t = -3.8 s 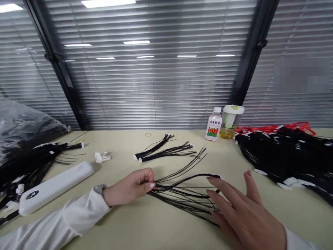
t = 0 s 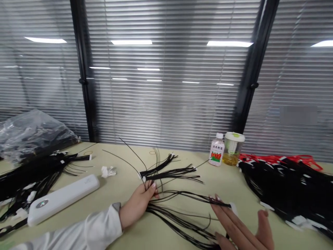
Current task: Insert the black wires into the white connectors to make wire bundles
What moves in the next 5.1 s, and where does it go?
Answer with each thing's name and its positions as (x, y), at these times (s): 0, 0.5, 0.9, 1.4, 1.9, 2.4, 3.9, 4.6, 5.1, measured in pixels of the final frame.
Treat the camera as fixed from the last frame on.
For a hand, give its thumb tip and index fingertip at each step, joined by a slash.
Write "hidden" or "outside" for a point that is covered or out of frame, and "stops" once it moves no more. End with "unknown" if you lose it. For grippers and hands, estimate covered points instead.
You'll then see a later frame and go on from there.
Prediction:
long black wire bundle with white connectors: (174, 212) (172, 204) (170, 210) (167, 213) (165, 219) (168, 220) (173, 217) (175, 234) (178, 211)
left hand: (158, 184)/(156, 193) (152, 177)/(148, 189) (140, 174)/(147, 186) (139, 181)/(144, 185) (130, 192)/(130, 191) (129, 191)/(130, 191) (157, 202)/(151, 200) (151, 209)/(150, 205) (156, 208)/(157, 206)

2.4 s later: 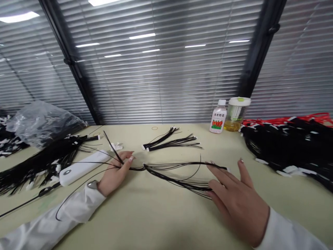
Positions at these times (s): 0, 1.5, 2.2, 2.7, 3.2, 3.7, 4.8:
long black wire bundle with white connectors: (166, 176) (172, 174) (173, 184) (178, 170) (181, 172) (180, 167) (181, 162)
left hand: (133, 158)/(134, 159) (160, 166)/(155, 164) (154, 170)/(154, 168) (158, 170)/(160, 168) (163, 176)/(171, 163) (171, 173)/(174, 157) (169, 174)/(173, 163)
right hand: (212, 186)/(213, 194) (191, 205)/(198, 213) (193, 211)/(195, 216) unknown

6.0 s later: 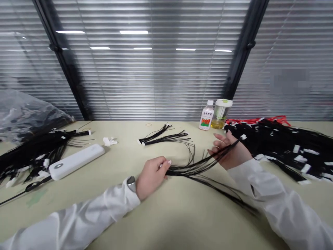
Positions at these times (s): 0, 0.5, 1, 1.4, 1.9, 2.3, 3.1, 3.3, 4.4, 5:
long black wire bundle with white connectors: (191, 171) (185, 183) (188, 174) (186, 170) (189, 175) (186, 181) (189, 193) (189, 192) (188, 194) (188, 185)
left hand: (171, 161)/(165, 173) (177, 166)/(179, 177) (170, 158)/(173, 165) (164, 154)/(167, 161) (168, 156)/(170, 165) (169, 156)/(169, 165) (168, 156)/(170, 162) (168, 156)/(170, 162) (170, 157)/(172, 163) (166, 154)/(168, 163)
right hand: (231, 130)/(215, 138) (190, 165)/(183, 150) (194, 152)/(194, 143) (187, 164)/(193, 171) (183, 179)/(188, 186) (184, 180)/(186, 183) (187, 171)/(191, 181) (186, 175)/(193, 183) (181, 185)/(187, 193) (197, 163)/(195, 164)

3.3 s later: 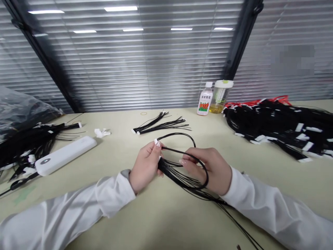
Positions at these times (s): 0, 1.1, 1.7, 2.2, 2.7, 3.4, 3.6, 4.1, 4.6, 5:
long black wire bundle with white connectors: (186, 179) (186, 180) (185, 172) (186, 180) (186, 182) stops
left hand: (162, 142)/(166, 149) (164, 144)/(167, 151) (161, 140)/(163, 151) (162, 143)/(165, 157) (162, 143)/(164, 159) stops
right hand: (183, 161)/(190, 169) (177, 172)/(184, 180) (195, 148)/(193, 150) (199, 138)/(197, 123) (186, 155)/(193, 163) stops

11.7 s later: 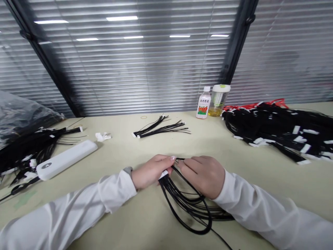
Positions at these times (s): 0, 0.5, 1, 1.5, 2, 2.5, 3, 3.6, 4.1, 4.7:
long black wire bundle with white connectors: (188, 201) (190, 198) (186, 185) (184, 180) (180, 172) (179, 172) (181, 179) (183, 186) (181, 188) (184, 195)
left hand: (175, 157)/(170, 175) (176, 155)/(171, 172) (167, 148)/(165, 161) (162, 146)/(163, 158) (157, 143)/(160, 155) (156, 142)/(159, 154) (161, 146)/(163, 157) (166, 150)/(166, 161) (165, 147)/(166, 158) (168, 151)/(169, 161)
right hand: (182, 168)/(180, 167) (181, 163)/(180, 163) (179, 171)/(194, 182) (183, 166)/(184, 165) (185, 163)/(189, 174) (183, 168)/(190, 163) (177, 170)/(185, 181) (177, 173)/(180, 181) (175, 184)/(179, 182) (169, 181)/(178, 192)

